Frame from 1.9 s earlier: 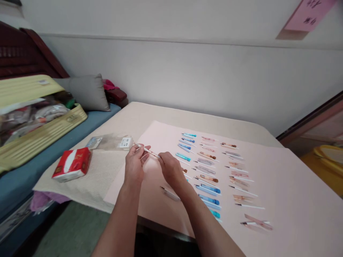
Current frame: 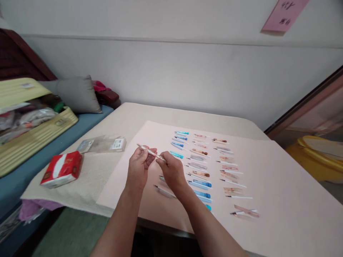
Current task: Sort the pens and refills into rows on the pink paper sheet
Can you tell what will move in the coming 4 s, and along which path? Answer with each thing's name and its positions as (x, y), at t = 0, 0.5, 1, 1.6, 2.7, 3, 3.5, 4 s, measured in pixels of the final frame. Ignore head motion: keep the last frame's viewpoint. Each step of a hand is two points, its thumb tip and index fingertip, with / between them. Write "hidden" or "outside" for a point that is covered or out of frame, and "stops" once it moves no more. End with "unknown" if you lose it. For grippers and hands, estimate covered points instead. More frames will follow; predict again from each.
pale pink pen: (151, 153) (153, 154) (155, 154) (155, 155) stops
left hand: (148, 149)/(148, 148) (151, 149)/(152, 149) (153, 150)/(154, 150) (153, 150)/(154, 151) (153, 152)/(155, 152) (154, 151)/(155, 151) (155, 152)/(157, 155) (155, 152)/(156, 156)
right hand: (159, 158)/(159, 161) (161, 161)/(160, 165) (161, 162)/(161, 167) (160, 162)/(160, 165) (161, 160)/(158, 169) (161, 162)/(162, 165) (160, 164)/(158, 171) (160, 162)/(161, 167)

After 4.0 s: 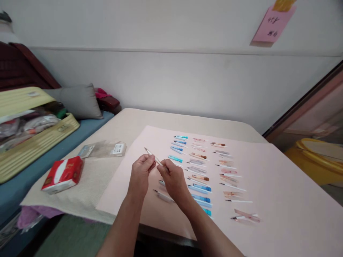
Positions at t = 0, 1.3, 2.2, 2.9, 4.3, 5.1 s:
pale pink pen: (156, 160) (161, 160) (158, 158) (149, 163) (133, 160) (135, 166)
left hand: (154, 156)/(155, 160) (150, 154)/(161, 158) (156, 158)/(161, 156) (146, 154)/(147, 157) (130, 163)/(129, 163) (107, 156)/(107, 151)
right hand: (159, 165)/(160, 170) (165, 159)/(161, 167) (162, 162)/(162, 173) (159, 168)/(157, 175) (202, 157)/(200, 155) (185, 188)/(183, 193)

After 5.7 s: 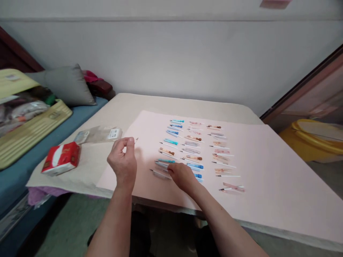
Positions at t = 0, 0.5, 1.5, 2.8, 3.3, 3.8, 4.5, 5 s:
lavender pen (grip and tip section): (160, 172) (160, 172) (160, 172) hidden (160, 163) (166, 156) (148, 148) (152, 148)
thin white pen refill: (160, 174) (160, 174) (160, 174) (155, 172) (160, 160) (166, 151) (166, 159) (165, 159)
left hand: (130, 141)/(132, 141) (134, 142)/(135, 139) (137, 143)/(139, 143) (140, 144)/(143, 145) (145, 145)/(143, 142) (173, 152)/(169, 157) (148, 142)/(147, 144) (151, 143)/(149, 144)
right hand: (171, 169)/(169, 173) (165, 176)/(164, 176) (166, 176)/(166, 177) (163, 178)/(159, 176) (166, 170)/(165, 169) (172, 160)/(172, 161) (174, 165)/(169, 165) (172, 165)/(167, 165)

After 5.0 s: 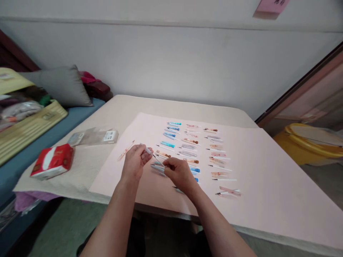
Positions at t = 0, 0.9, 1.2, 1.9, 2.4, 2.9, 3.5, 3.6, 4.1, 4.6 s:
lavender pen (grip and tip section): (148, 151) (157, 149) (157, 149) (159, 149) (151, 150) (138, 147) (132, 146) (132, 146) (129, 145) (136, 145)
thin white pen refill: (161, 162) (164, 158) (164, 158) (164, 158) (161, 159) (148, 152) (141, 150) (142, 150) (139, 150) (145, 153)
translucent pen barrel: (160, 173) (160, 173) (160, 173) (160, 173) (160, 173) (160, 173) (160, 173) (156, 172) (156, 166) (157, 163)
left hand: (147, 146)/(145, 147) (159, 150)/(156, 150) (159, 150)/(157, 150) (162, 152)/(161, 151) (156, 149)/(155, 151) (142, 146)/(141, 146) (135, 146)/(134, 145) (135, 146)/(133, 145) (133, 144)/(131, 143) (140, 144)/(137, 143)
right hand: (168, 169)/(163, 169) (168, 162)/(165, 165) (168, 162)/(166, 165) (168, 162)/(168, 165) (172, 165)/(170, 161) (173, 165)/(170, 166) (164, 175)/(162, 175) (164, 175)/(161, 175) (163, 169)/(163, 170) (165, 169)/(164, 169)

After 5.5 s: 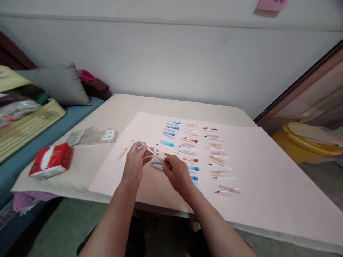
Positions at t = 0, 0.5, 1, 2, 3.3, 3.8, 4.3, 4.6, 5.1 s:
lavender pen (grip and tip section): (144, 146) (145, 145) (146, 145) (148, 146) (150, 150) stops
left hand: (148, 144)/(147, 145) (149, 144)/(147, 145) (149, 144)/(148, 145) (149, 145)/(149, 145) (149, 146)/(148, 143) (148, 145)/(147, 141) (149, 146)/(146, 143) (152, 146)/(148, 142) (154, 146)/(154, 147)
right hand: (166, 164)/(165, 164) (166, 163)/(166, 165) (167, 163)/(166, 165) (166, 157)/(162, 160) (160, 162)/(161, 169) (160, 162)/(161, 169) (159, 162)/(162, 170) (160, 162)/(162, 170) (163, 161)/(162, 169)

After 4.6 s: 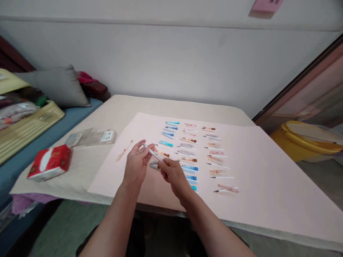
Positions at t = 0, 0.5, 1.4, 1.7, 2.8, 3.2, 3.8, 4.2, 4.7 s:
lavender pen (grip and tip section): (150, 151) (150, 150) (150, 150) (155, 146) (120, 147) (120, 149) (120, 152) stops
left hand: (150, 147)/(146, 142) (152, 147)/(152, 147) (152, 147)/(154, 149) (161, 153)/(162, 159) (117, 148)/(118, 149) (129, 145)/(128, 144) (146, 163)/(148, 165) (143, 165)/(144, 166) (142, 159)/(143, 162)

